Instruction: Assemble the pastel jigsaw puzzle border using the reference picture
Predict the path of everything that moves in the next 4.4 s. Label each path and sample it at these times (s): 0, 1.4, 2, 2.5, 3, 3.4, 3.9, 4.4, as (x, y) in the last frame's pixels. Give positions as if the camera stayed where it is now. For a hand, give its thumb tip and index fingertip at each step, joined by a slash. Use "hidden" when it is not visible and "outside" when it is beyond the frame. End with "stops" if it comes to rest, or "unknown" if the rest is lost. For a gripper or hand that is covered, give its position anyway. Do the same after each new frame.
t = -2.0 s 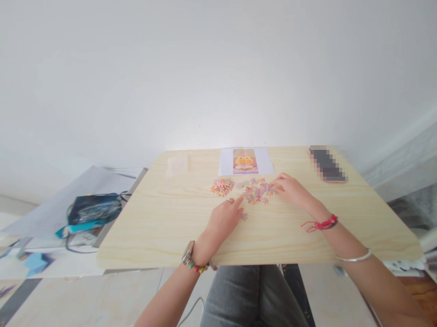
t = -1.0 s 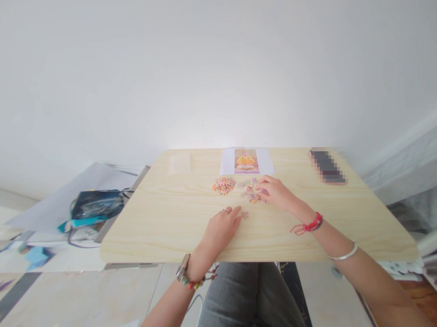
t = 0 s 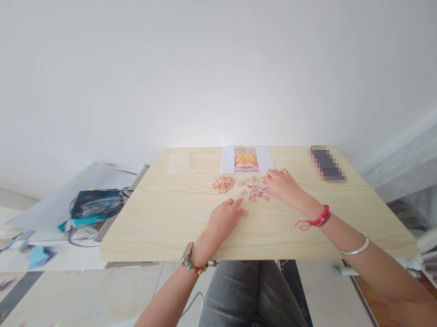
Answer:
pink puzzle piece: hidden hidden hidden hidden hidden hidden (255, 176) (252, 213)
left hand: (239, 210)/(242, 201) (233, 215)/(236, 207) (231, 214)/(233, 207) (235, 214)/(237, 208) (236, 211)/(239, 206) (235, 212)/(238, 207) (239, 216)/(243, 213) (240, 222)/(246, 215)
right hand: (270, 184)/(269, 187) (276, 185)/(270, 187) (256, 181)/(256, 181) (258, 178)/(259, 179) (255, 177)/(256, 179) (256, 180)/(258, 182) (257, 180)/(260, 182) (254, 212)/(255, 211)

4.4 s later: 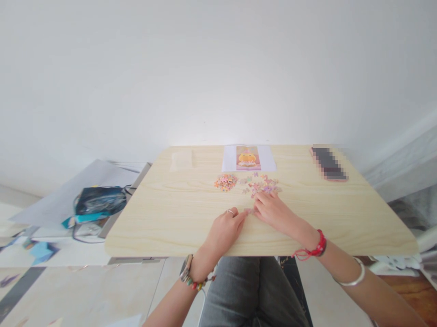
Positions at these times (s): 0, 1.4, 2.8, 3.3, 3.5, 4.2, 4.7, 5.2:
pink and orange puzzle piece: hidden hidden (275, 188) (279, 190) (266, 208) (259, 212) stops
left hand: (242, 219)/(248, 212) (239, 206)/(241, 207) (237, 207)/(238, 210) (238, 214)/(240, 215) (240, 217)/(245, 212) (240, 220)/(245, 216) stops
right hand: (255, 209)/(257, 209) (277, 192)/(273, 195) (275, 192)/(274, 194) (280, 191)/(280, 193) (269, 207)/(269, 208) (262, 210)/(263, 212) (262, 212)/(264, 212) (258, 213)/(259, 216)

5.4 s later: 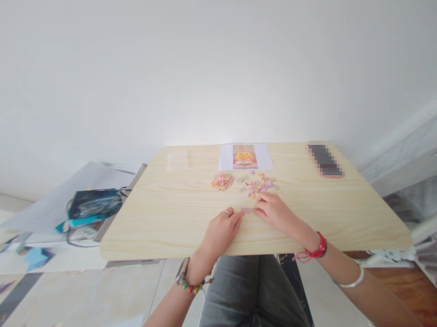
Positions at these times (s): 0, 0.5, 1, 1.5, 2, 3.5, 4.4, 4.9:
pastel edge puzzle piece: hidden hidden hidden hidden (277, 186) (263, 204) stops
left hand: (239, 219)/(243, 215) (238, 211)/(240, 211) (235, 207)/(237, 207) (225, 208)/(228, 204) (225, 209)/(227, 207) (231, 212)/(234, 206) (240, 215)/(246, 208) (252, 215)/(256, 213)
right hand: (256, 211)/(257, 215) (261, 210)/(260, 213) (259, 206)/(257, 209) (283, 186)/(279, 186) (279, 188)/(279, 189) (267, 204)/(267, 206) (264, 204)/(265, 207) (263, 205)/(265, 210)

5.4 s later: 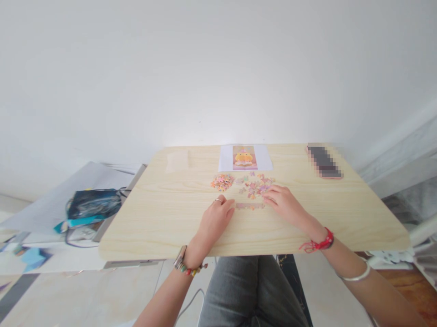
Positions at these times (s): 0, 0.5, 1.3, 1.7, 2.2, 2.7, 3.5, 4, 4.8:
gray-green puzzle piece: (245, 178) (245, 179) (278, 196) (278, 197) (279, 199) (265, 206) stops
right hand: (265, 199)/(261, 200) (244, 177)/(250, 181) (280, 198)/(279, 199) (279, 197)/(282, 196) (281, 199)/(282, 200) (266, 207)/(268, 206) (265, 205)/(266, 206) (266, 204)/(269, 210) (280, 196)/(277, 196)

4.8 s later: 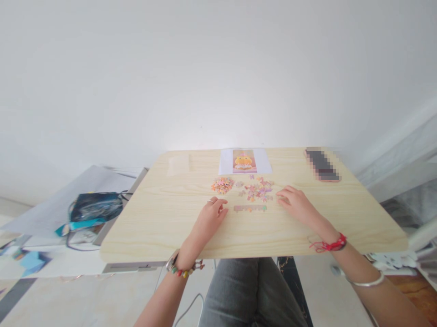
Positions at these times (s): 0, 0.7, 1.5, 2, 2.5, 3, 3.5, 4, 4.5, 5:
green and pink puzzle piece: (278, 197) (275, 198) (262, 212) stops
purple puzzle piece: hidden hidden hidden hidden hidden hidden (269, 190) (270, 190) (275, 196) (272, 201)
left hand: (223, 210)/(228, 205) (226, 215)/(230, 212) (243, 222)/(248, 215) (258, 226)/(262, 215) (259, 225)/(263, 215) (253, 224)/(256, 207) (222, 213)/(222, 211) stops
right hand: (279, 199)/(276, 198) (278, 202)/(279, 203) (267, 213)/(266, 213) (267, 213)/(267, 215) (268, 213)/(267, 218) (273, 208)/(270, 212) (275, 195)/(271, 195) (272, 192)/(271, 192) (278, 197)/(277, 199) (275, 201)/(275, 204)

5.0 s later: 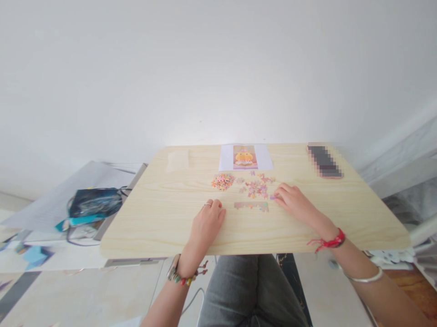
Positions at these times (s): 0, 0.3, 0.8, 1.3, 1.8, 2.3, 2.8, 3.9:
pale gray puzzle piece: (240, 181) (240, 181) (238, 182) (241, 207) (235, 209) (237, 213) (239, 213) hidden
left hand: (221, 209)/(221, 209) (221, 208)/(221, 206) (225, 204)/(224, 201) (227, 212)/(229, 207) (228, 214)/(231, 207) (232, 216)/(234, 219) (233, 213)/(235, 216) (224, 209)/(227, 205)
right hand: (276, 198)/(276, 200) (269, 189)/(267, 189) (239, 181)/(242, 183) (241, 210)/(243, 207) (239, 212)/(240, 212) (240, 216)/(241, 216) (242, 218)/(239, 214) (241, 186)/(242, 190)

